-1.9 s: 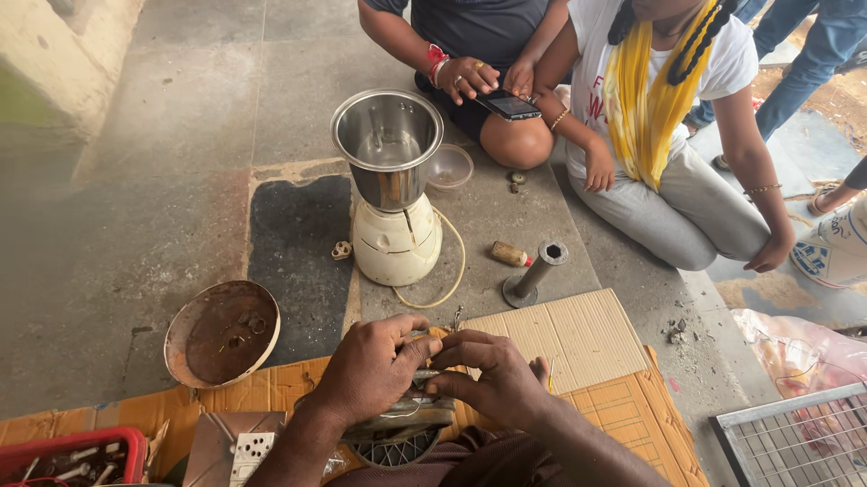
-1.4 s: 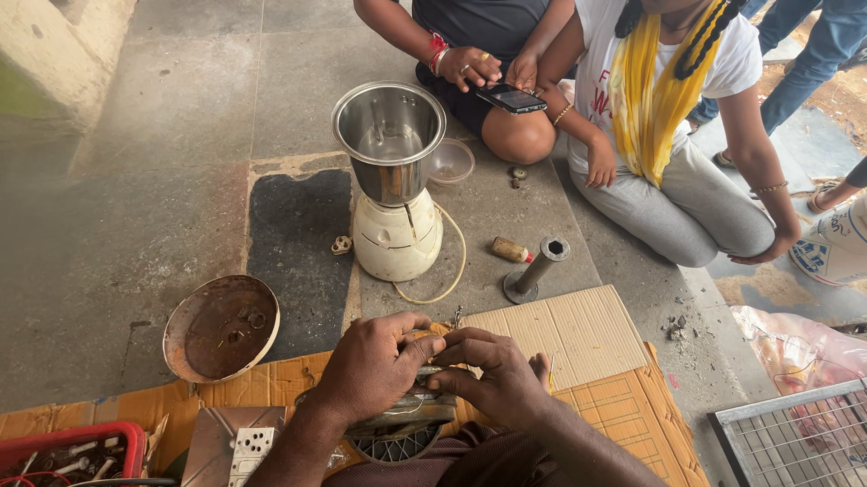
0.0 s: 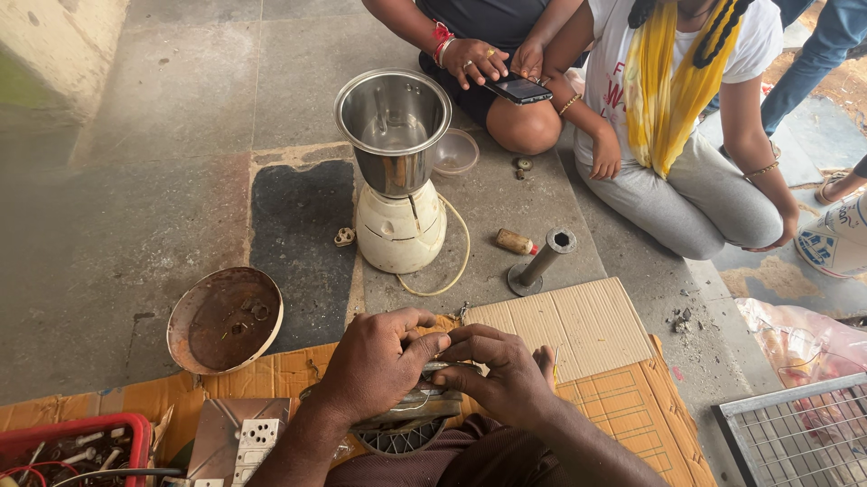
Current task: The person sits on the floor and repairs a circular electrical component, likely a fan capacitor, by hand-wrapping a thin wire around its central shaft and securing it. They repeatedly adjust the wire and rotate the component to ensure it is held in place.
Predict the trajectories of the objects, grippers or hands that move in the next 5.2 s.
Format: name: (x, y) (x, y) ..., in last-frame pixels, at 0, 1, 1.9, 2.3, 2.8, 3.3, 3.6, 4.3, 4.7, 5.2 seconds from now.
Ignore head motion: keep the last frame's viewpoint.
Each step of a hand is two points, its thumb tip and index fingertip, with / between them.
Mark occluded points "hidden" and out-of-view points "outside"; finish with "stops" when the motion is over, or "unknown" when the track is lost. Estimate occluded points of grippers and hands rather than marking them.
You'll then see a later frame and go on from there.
thin metal wire: (428, 373) (423, 379) (425, 376) (424, 379) (419, 381) (419, 388) (422, 387) (423, 386) (422, 386) (419, 392)
right hand: (440, 382)/(440, 365) (436, 391)/(438, 369) (432, 387)/(428, 363) (428, 409)/(425, 366) (426, 407)/(420, 362) (431, 390)/(425, 366) (430, 388)/(427, 370) stops

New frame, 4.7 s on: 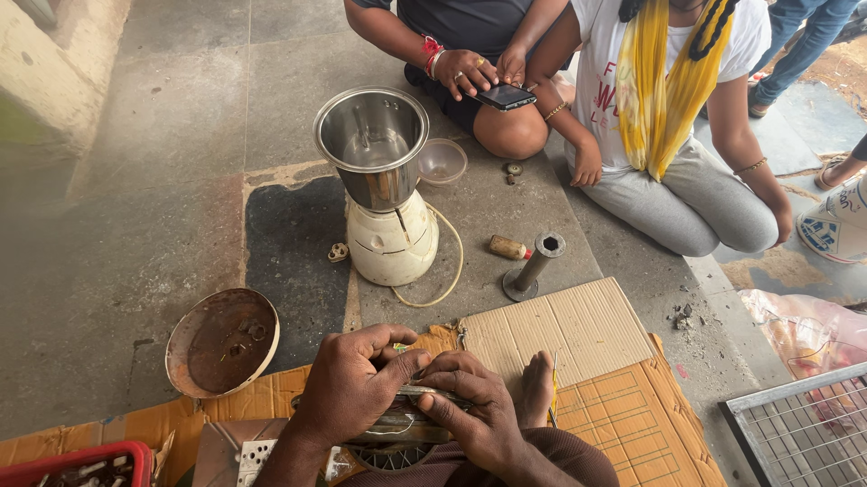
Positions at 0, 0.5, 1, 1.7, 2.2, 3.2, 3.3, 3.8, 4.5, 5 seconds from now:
round metal fan motor with shaft: (396, 414) (389, 417) (392, 415) (401, 415) (384, 407) (381, 396) stops
left hand: (423, 356)/(416, 334) (422, 355)/(415, 333) (416, 354)/(410, 338) (415, 396)/(407, 385) (396, 445)/(386, 421) (387, 415)/(378, 403) (390, 417)/(380, 407) (386, 430)/(349, 386) (385, 427)/(336, 383) (365, 416)/(329, 385)

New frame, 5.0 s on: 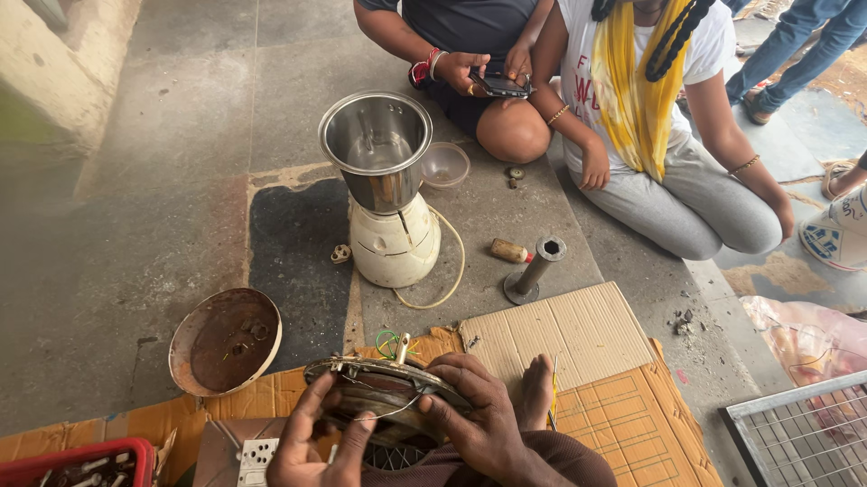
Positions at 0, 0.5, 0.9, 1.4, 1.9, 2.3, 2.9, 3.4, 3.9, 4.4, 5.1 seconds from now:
round metal fan motor with shaft: (390, 390) (388, 391) (388, 394) (389, 398) (386, 401) (397, 409) (390, 402) (390, 403) (391, 405) (383, 406) (372, 424)
thin metal wire: (413, 399) (412, 406) (409, 405) (407, 417) (415, 414) (424, 410) (437, 403) (440, 407) hidden hidden (430, 371)
left hand: (369, 413)/(333, 382) (375, 404)/(363, 391) (374, 452)/(369, 452) (404, 464)/(387, 458) (372, 454)/(351, 401) (435, 435)/(434, 371) (430, 415)/(434, 369) (427, 415)/(452, 374) (418, 436)/(440, 413) (410, 436)/(427, 403) (417, 431)/(430, 390)
right hand: (422, 405)/(425, 378) (419, 413)/(423, 382) (417, 406)/(424, 380) (415, 419)/(423, 382) (414, 424)/(418, 387) (430, 422)/(447, 363) (442, 421)/(458, 409) (434, 457)/(445, 419) (462, 471)/(454, 448) (454, 472)/(451, 446) (441, 475)/(439, 456)

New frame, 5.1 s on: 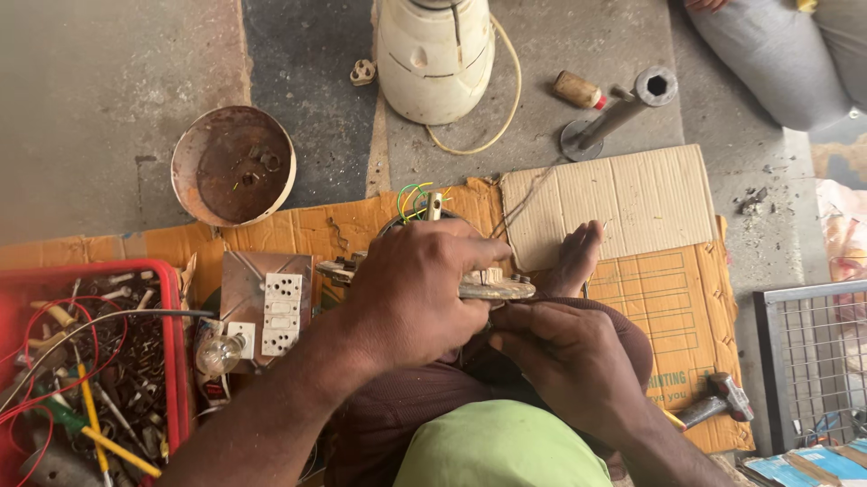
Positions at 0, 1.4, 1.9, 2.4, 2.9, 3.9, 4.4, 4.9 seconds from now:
round metal fan motor with shaft: (427, 284) (430, 283) (432, 281) (431, 281) (432, 281) (442, 282) stops
thin metal wire: (496, 233) (497, 205) (497, 203) (492, 201) (506, 214) (484, 200) (472, 200) (463, 210)
left hand: (484, 299)/(502, 256) (496, 286)/(510, 231) (489, 279)/(507, 221) (495, 272)/(513, 225) (488, 279)/(509, 223) (494, 289)/(494, 225) (488, 281)/(492, 222) (481, 269)/(491, 228)
right hand: (499, 342)/(497, 323) (498, 310)/(501, 298) (503, 303)/(505, 289) (500, 311)/(501, 300) (494, 303)/(498, 286) (499, 288)/(509, 274) (497, 292)/(503, 280) (495, 304)/(496, 279)

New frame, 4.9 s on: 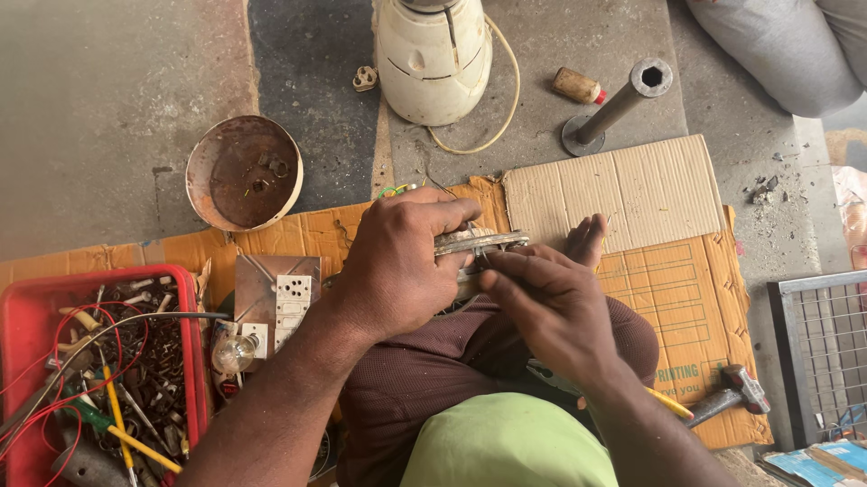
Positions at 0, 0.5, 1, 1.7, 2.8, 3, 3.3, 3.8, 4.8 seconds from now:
thin metal wire: (451, 193) (447, 191) (446, 193) (461, 201) (438, 188) (434, 186) (431, 168) (465, 215) (462, 220)
left hand: (468, 249)/(476, 208) (465, 244)/(470, 226) (462, 246)/(468, 226) (460, 246)/(481, 212) (496, 232)/(469, 191) (485, 210)/(469, 188) (462, 209)/(466, 189) (469, 211)/(465, 188) (454, 192)/(454, 194)
right hand: (486, 285)/(486, 260) (508, 268)/(508, 251) (488, 297)/(489, 276) (488, 264)/(492, 271) (485, 263)/(488, 269) (484, 257)/(484, 261) (484, 266)/(483, 260) (480, 255)/(493, 258) (494, 266)/(490, 254)

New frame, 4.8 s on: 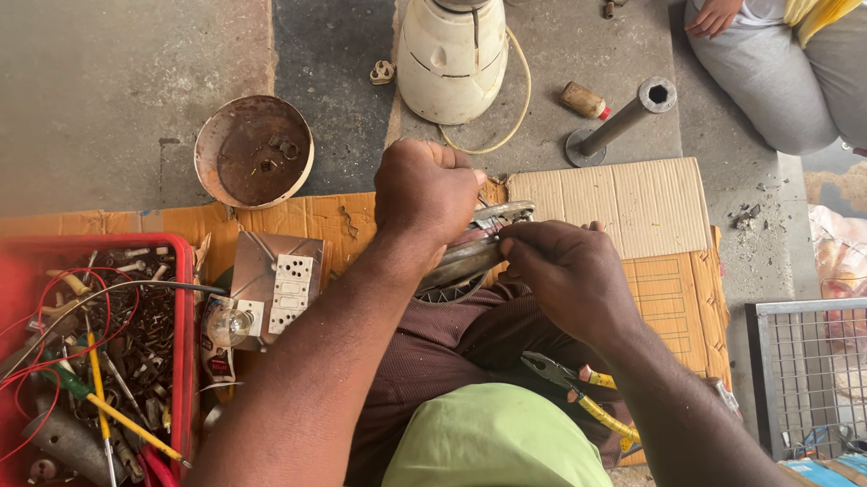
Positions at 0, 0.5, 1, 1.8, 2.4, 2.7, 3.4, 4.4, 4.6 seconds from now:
thin metal wire: (482, 203) (486, 218) (476, 177) (481, 176) (494, 230) (490, 225) (489, 229) (498, 228) (499, 228)
left hand: (479, 174)/(478, 177) (496, 188)/(473, 170) (481, 194)/(474, 167) (485, 196)/(479, 178) (475, 194)/(468, 160) (478, 187)/(473, 158) (510, 208)/(457, 169) stops
right hand: (510, 249)/(504, 240) (498, 230)/(495, 250) (502, 231)/(497, 250) (530, 232)/(529, 224) (507, 264)/(512, 240) (492, 251)/(499, 234) (500, 253)/(491, 228) (499, 261)/(490, 246) (495, 254)/(487, 244)

